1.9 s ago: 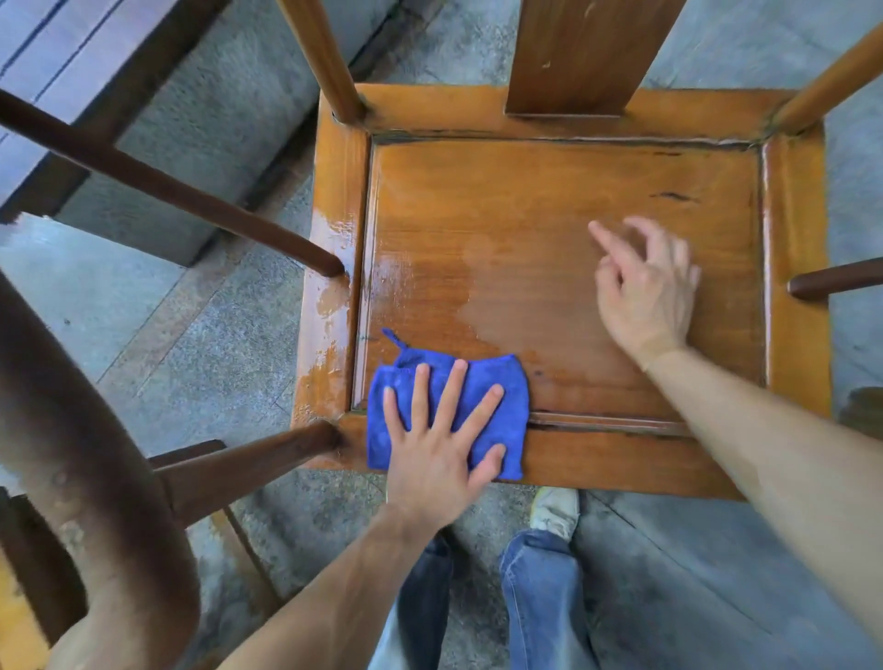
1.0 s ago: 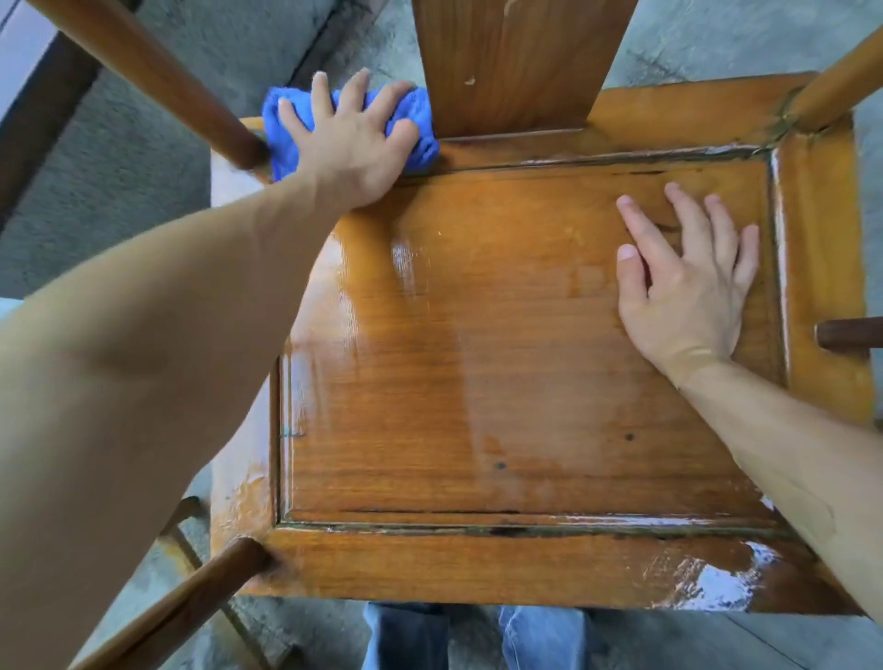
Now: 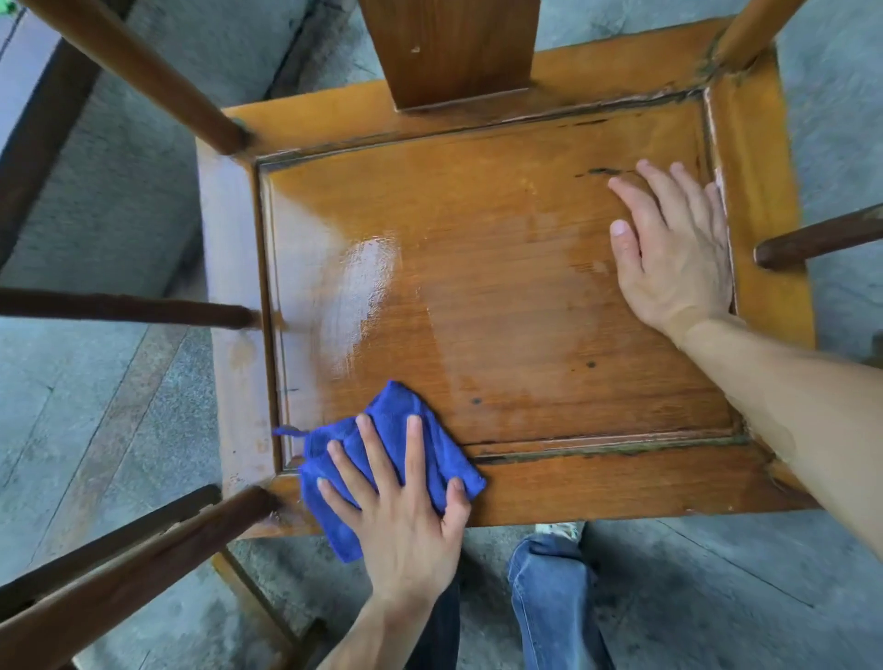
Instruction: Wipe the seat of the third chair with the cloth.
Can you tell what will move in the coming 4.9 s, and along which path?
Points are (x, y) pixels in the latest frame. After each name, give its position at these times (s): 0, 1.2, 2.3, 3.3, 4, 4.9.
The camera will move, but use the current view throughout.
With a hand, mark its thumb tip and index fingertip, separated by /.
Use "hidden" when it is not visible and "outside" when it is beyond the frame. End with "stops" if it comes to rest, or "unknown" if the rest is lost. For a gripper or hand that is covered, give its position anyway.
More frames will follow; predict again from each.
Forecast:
blue cloth: (389, 467) (367, 313) (630, 89) (479, 433) (675, 422) (599, 55)
left hand: (455, 478)/(413, 418) (416, 353)/(412, 285) (693, 147)/(700, 74) (496, 491)/(529, 430) (708, 488)/(750, 432) (645, 60)/(631, 12)
right hand: (627, 223)/(624, 183) (627, 222)/(653, 160) (639, 247)/(693, 169) (637, 273)/(646, 215) (666, 157)/(649, 138) (643, 224)/(695, 146)

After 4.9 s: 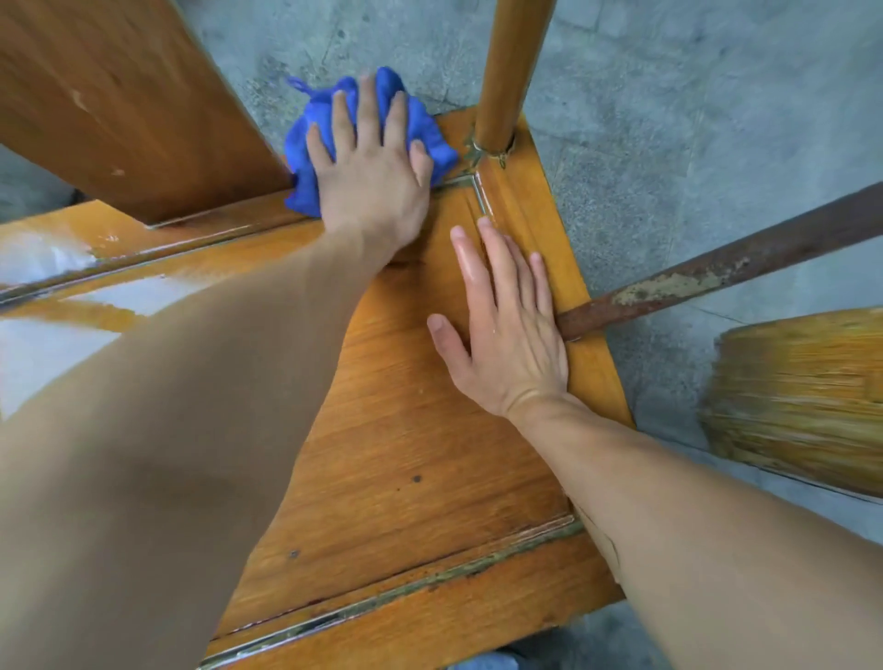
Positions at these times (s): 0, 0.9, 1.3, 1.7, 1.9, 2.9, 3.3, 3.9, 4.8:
blue cloth: (368, 145) (118, 625) (247, 296) (425, 201) (425, 244) (265, 329) (517, 199) (311, 474) hidden
left hand: (411, 148)/(392, 103) (196, 626)/(173, 551) (302, 299)/(276, 251) (473, 229)/(457, 200) (465, 307)/(488, 260) (326, 349)/(314, 286) (570, 244)/(573, 212) (364, 506)/(359, 425) unknown
right hand: (441, 314)/(469, 231) (415, 384)/(415, 327) (422, 387)/(419, 330) (432, 379)/(438, 337) (467, 358)/(480, 339) (434, 391)/(442, 349) (445, 384)/(457, 358) (371, 482)/(396, 402) unknown

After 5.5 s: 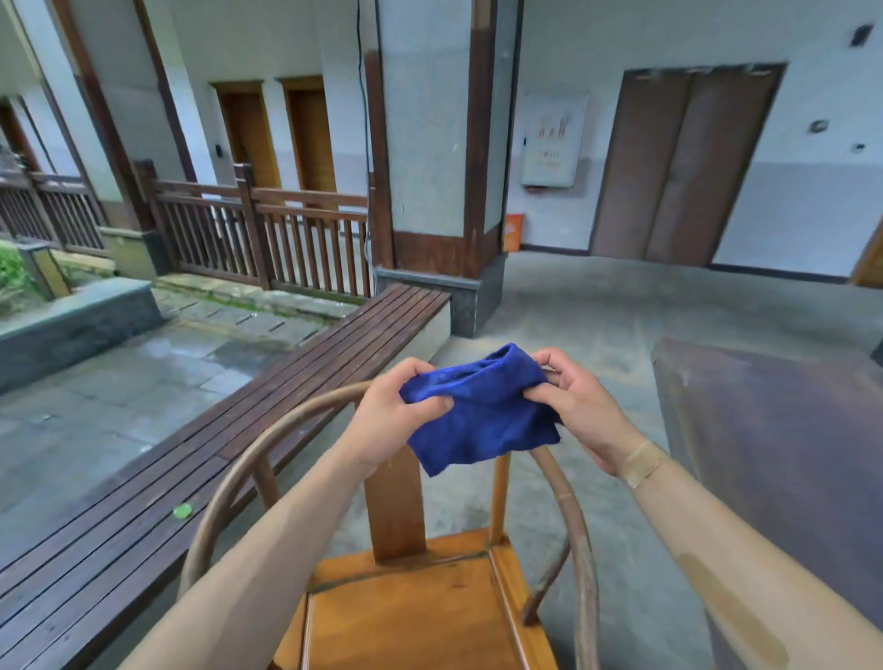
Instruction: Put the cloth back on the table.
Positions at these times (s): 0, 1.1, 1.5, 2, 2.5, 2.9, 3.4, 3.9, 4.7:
blue cloth: (479, 407) outside hidden hidden hidden hidden hidden hidden hidden
left hand: (450, 404)/(443, 390) outside unknown

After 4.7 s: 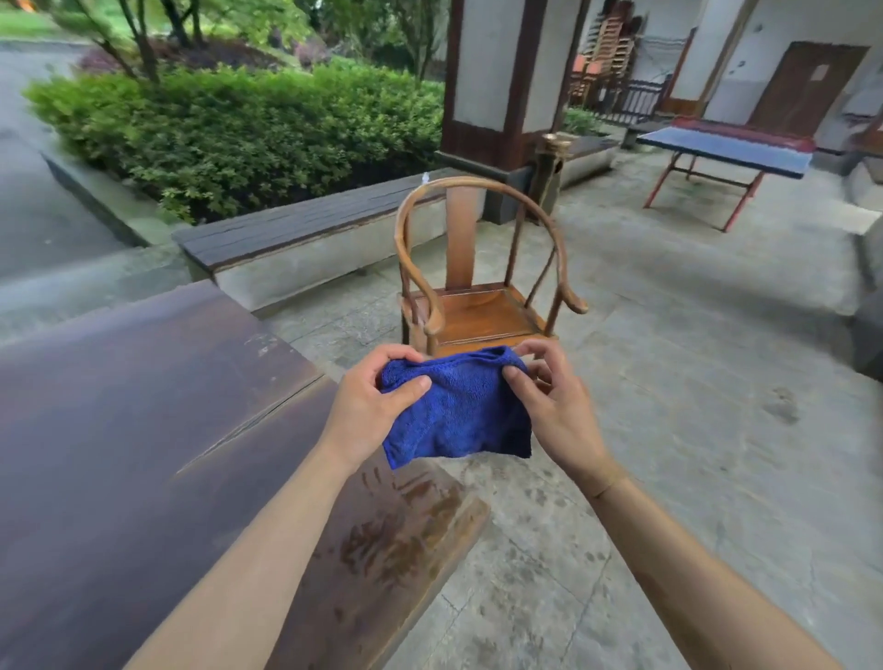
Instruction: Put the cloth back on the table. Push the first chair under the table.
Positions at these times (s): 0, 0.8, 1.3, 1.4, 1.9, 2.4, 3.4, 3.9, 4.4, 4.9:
blue cloth: (457, 406) (398, 460) (396, 517) (398, 533) (392, 557) (412, 541) (412, 541) hidden hidden hidden
left hand: (423, 384)/(419, 365) (343, 476)/(334, 461) (360, 522)/(348, 510) (366, 538)/(355, 527) (348, 566)/(337, 549) (314, 467)/(287, 455) (434, 332)/(402, 291) (626, 290)/(607, 265) (708, 275)/(690, 257) (708, 250)/(697, 235)
right hand: (503, 370)/(506, 357) (390, 420)/(390, 410) (400, 474)/(398, 467) (404, 491)/(400, 483) (402, 508)/(400, 501) (382, 409)/(373, 398) (520, 302)/(508, 274) (728, 305)/(734, 285) (804, 294)/(806, 282) (784, 262)/(787, 254)

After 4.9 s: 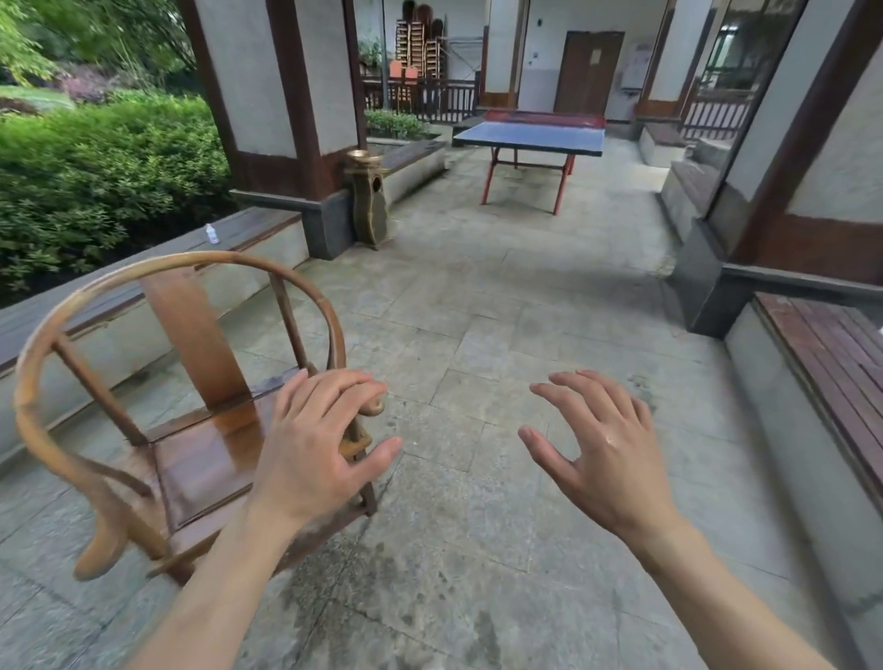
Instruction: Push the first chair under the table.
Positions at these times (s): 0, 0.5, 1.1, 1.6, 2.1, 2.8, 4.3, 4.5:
left hand: (394, 435)/(381, 393) (436, 280)/(427, 261) (462, 204)/(450, 194) (422, 191)/(411, 186) (357, 183)/(343, 178) (269, 189)/(246, 182) (217, 219)/(222, 218) (220, 219)/(228, 218)
right hand: (530, 428)/(540, 393) (513, 278)/(521, 264) (512, 204)/(513, 197) (454, 185)/(453, 180) (383, 174)/(381, 170) (277, 183)/(264, 175) (168, 218)/(150, 225) (169, 220)/(152, 226)

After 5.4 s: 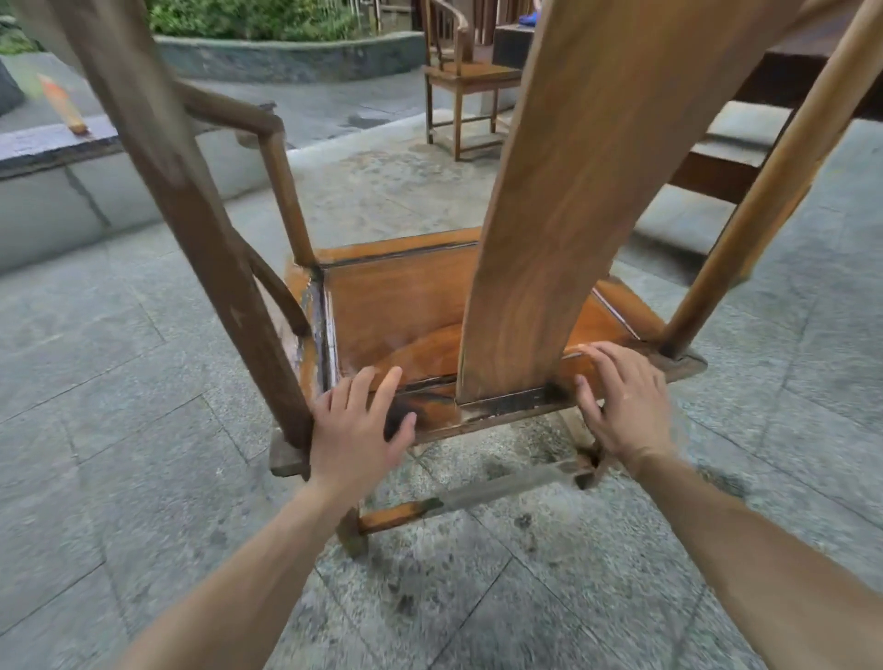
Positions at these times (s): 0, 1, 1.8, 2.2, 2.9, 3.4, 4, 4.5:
wooden round-back armchair: (476, 311) (486, 323) (486, 272) (518, 227) (525, 195) (528, 195) stops
left hand: (410, 412)/(393, 377) (395, 402)/(374, 404) (388, 310)/(383, 315) (424, 241)/(422, 246) (443, 199)/(448, 203) (447, 201)/(447, 204) (425, 181)/(427, 181) outside
right hand: (583, 376)/(583, 353) (562, 376)/(570, 361) (539, 332)/(553, 322) (538, 283)/(554, 283) (526, 236)/(545, 241) (526, 234)/(544, 240) (517, 208)/(540, 203) outside

